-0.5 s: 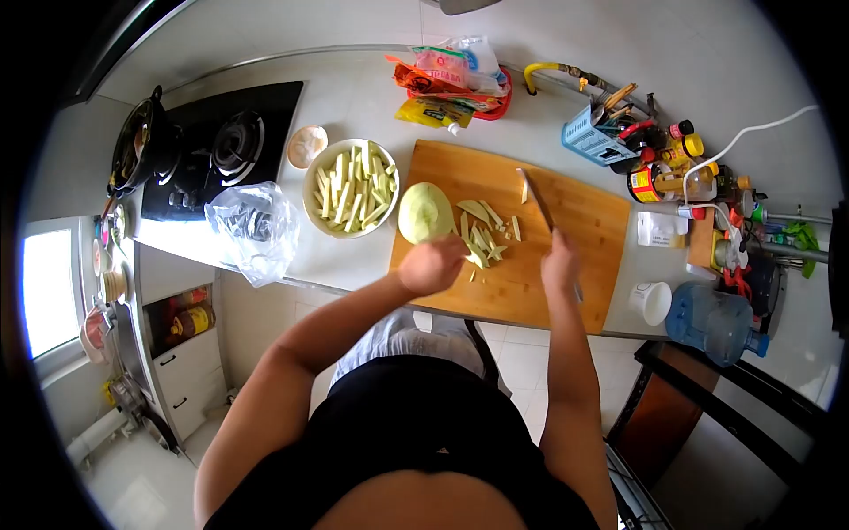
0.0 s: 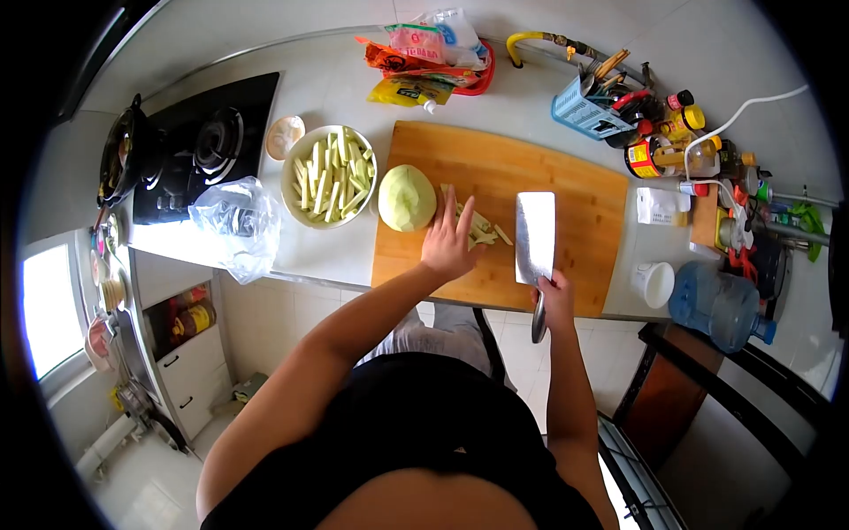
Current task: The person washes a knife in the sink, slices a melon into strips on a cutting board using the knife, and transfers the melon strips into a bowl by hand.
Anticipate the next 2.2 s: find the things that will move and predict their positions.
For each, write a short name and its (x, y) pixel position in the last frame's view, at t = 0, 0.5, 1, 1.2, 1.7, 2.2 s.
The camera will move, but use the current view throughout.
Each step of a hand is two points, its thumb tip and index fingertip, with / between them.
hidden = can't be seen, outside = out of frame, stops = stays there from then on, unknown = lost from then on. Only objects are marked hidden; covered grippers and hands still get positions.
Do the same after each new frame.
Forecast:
steel cleaver knife: (536, 252) (496, 250) (482, 228) (490, 233) (486, 217) (365, 196)
bunch of pale green melon strips: (475, 228) (468, 224) (467, 210) (476, 211) (476, 199) (315, 181)
left hand: (481, 246)/(471, 198) (485, 249)/(475, 204) (491, 241)/(483, 205) (494, 245)/(498, 216) (490, 228)/(487, 197) (366, 200)/(350, 173)
right hand: (539, 278)/(535, 278) (485, 275)/(482, 273) (465, 258)/(463, 256) (470, 261)/(469, 258) (466, 246)/(465, 243) (360, 242)/(360, 239)

